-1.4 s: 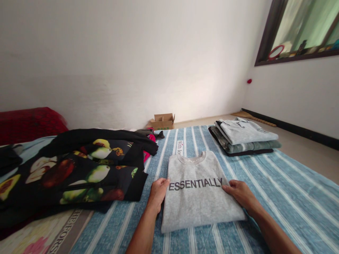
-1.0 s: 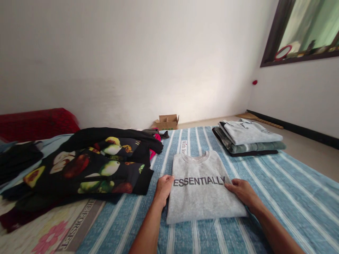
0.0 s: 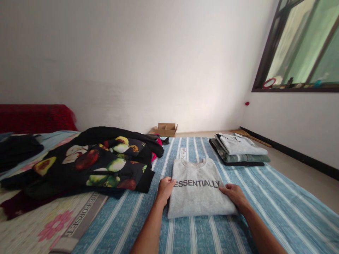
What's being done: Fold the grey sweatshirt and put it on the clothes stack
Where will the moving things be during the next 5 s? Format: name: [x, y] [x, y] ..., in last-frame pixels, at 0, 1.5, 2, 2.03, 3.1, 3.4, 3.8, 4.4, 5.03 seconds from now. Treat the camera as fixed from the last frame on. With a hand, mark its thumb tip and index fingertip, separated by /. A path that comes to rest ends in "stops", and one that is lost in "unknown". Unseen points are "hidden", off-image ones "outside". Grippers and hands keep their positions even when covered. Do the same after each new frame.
right hand: [220, 187]/[226, 194] [220, 188]/[225, 195] [220, 187]/[224, 194] [220, 187]/[224, 194] [220, 187]/[225, 194] [220, 187]/[225, 194] [220, 187]/[225, 194] [220, 188]/[223, 194] [221, 186]/[218, 186]

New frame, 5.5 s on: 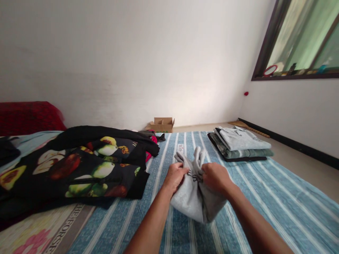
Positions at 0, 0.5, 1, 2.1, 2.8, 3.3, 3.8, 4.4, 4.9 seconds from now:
grey sweatshirt with ESSENTIALLY print: [197, 187] [195, 192] [205, 190] [247, 119] [233, 128] [237, 132] [237, 131] [236, 135] [237, 134]
left hand: [190, 170]/[191, 169] [194, 172]/[194, 172] [202, 168]/[202, 170] [205, 167]/[205, 168] unknown
right hand: [208, 175]/[205, 175] [202, 181]/[200, 183] [204, 181]/[207, 183] [247, 110]/[247, 112] [232, 124]/[233, 123] [248, 128]/[253, 128] unknown

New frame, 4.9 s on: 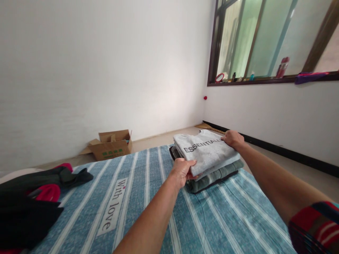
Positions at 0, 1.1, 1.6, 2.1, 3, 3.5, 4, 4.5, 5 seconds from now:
grey sweatshirt with ESSENTIALLY print: [205, 149] [205, 151] [206, 151] [202, 162] stops
left hand: [197, 161]/[196, 161] [200, 169]/[200, 175] [192, 181]/[194, 188] outside unknown
right hand: [221, 139]/[225, 140] [190, 149]/[197, 140] [196, 146]/[203, 146] outside outside outside outside outside outside

